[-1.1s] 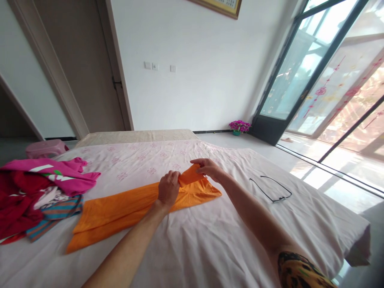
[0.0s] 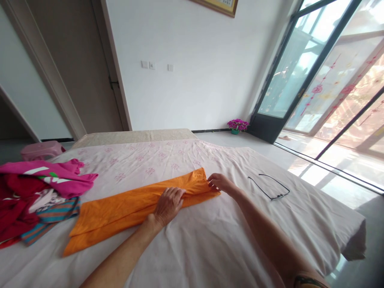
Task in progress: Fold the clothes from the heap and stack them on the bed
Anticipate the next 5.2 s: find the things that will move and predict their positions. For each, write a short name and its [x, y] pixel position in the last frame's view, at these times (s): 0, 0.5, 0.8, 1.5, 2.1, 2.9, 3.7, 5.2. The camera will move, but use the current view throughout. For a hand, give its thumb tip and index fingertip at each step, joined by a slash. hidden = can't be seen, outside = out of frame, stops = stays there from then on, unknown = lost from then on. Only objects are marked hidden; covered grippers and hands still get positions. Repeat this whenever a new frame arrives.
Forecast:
orange shirt: [146, 205] [144, 203] [145, 203] [145, 206] [144, 206] [145, 205] [148, 203] [153, 200]
left hand: [182, 200]/[187, 194] [181, 185]/[182, 181] [185, 193]/[181, 182] [185, 198]/[186, 183] [176, 193]/[181, 192] [181, 187]/[181, 189] [158, 199]/[159, 187] [87, 213]/[81, 215]

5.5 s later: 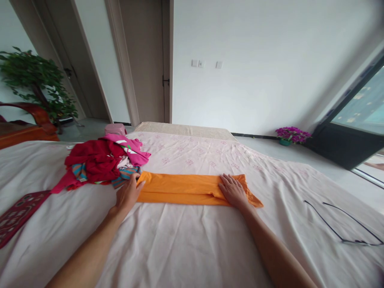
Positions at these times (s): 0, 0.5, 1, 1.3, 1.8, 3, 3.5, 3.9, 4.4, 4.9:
orange shirt: [192, 190] [193, 189] [192, 189] [191, 190] [190, 190] [190, 189] [190, 190] [190, 189] [207, 189] [211, 190]
left hand: [144, 181]/[140, 177] [171, 179]/[173, 175] [158, 182]/[156, 172] [154, 183]/[153, 173] [154, 184]/[155, 174] [144, 179]/[143, 175] [144, 182]/[138, 186] [149, 181]/[147, 180] [185, 175]/[183, 171] [199, 182]/[197, 177]
right hand: [221, 184]/[222, 176] [221, 184]/[222, 176] [222, 184]/[222, 176] [218, 183]/[219, 175] [228, 182]/[229, 174] [230, 186]/[232, 178] stops

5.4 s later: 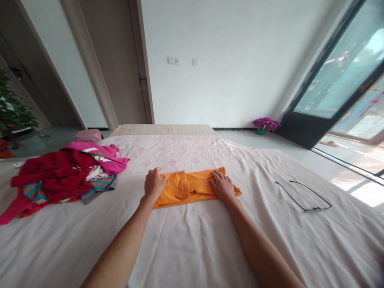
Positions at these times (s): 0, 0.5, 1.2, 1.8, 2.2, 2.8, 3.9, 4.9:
orange shirt: [194, 186] [194, 187] [172, 189] stops
left hand: [166, 176]/[162, 170] [164, 180]/[158, 174] [145, 188]/[143, 181] [149, 189]/[149, 189] [152, 192]/[152, 192] [148, 189]/[146, 187] [154, 193]/[159, 188] [158, 193]/[158, 183]
right hand: [212, 180]/[212, 173] [212, 180]/[212, 174] [200, 187]/[194, 185] [201, 187]/[195, 184] [200, 187]/[195, 184] [167, 190]/[167, 193] [166, 174]/[168, 176] [158, 189]/[159, 177]

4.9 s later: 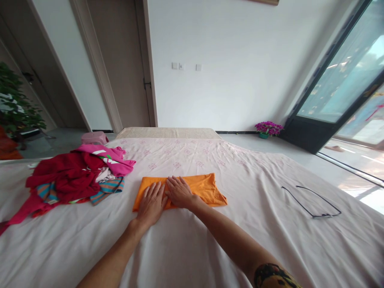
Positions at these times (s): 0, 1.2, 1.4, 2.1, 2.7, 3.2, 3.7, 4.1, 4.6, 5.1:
orange shirt: [180, 191] [178, 192] [178, 191] [192, 192] [195, 189] [196, 191] [195, 190] [195, 190] [196, 189] [199, 189]
right hand: [166, 192]/[166, 179] [172, 199]/[171, 184] [173, 198]/[172, 187] [187, 178]/[180, 183] [199, 183]/[197, 179] [205, 183]/[203, 179] [202, 183]/[199, 180] [205, 182]/[204, 171] [198, 189]/[198, 178] [210, 185]/[208, 177]

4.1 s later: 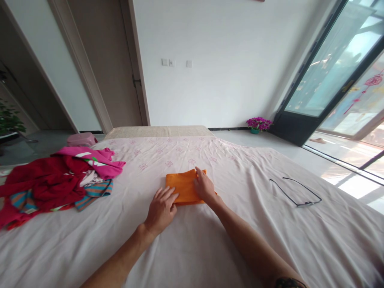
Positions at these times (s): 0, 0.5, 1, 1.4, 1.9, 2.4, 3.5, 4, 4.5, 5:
left hand: [172, 202]/[180, 194] [185, 193]/[184, 181] [186, 193]/[187, 183] [188, 179]/[187, 178] [180, 181]/[178, 186] stops
right hand: [196, 179]/[194, 168] [189, 186]/[189, 175] [200, 182]/[199, 174] [189, 188]/[185, 174] [211, 176]/[211, 170] [203, 176]/[204, 174] [198, 185]/[194, 179] [203, 187]/[195, 179] [197, 185]/[192, 176] [191, 186]/[185, 175]

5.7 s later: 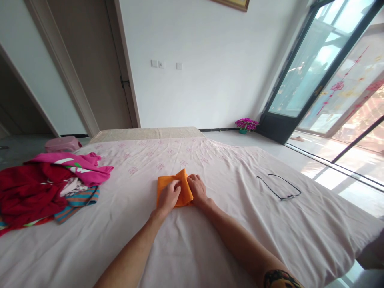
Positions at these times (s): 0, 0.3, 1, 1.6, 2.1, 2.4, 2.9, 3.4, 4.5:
left hand: [180, 187]/[182, 182] [186, 196]/[184, 184] [189, 199]/[191, 189] [183, 195]/[179, 184] [179, 188]/[177, 179] [180, 182]/[177, 180] [167, 177]/[169, 183] [177, 172]/[181, 175] [181, 191]/[183, 179]
right hand: [185, 186]/[185, 185] [186, 191]/[187, 191] [191, 197]/[187, 192] [178, 184]/[177, 175] [190, 180]/[191, 171] [182, 182]/[178, 177] [181, 179]/[182, 174] [182, 183]/[181, 183] [189, 201]/[185, 197]

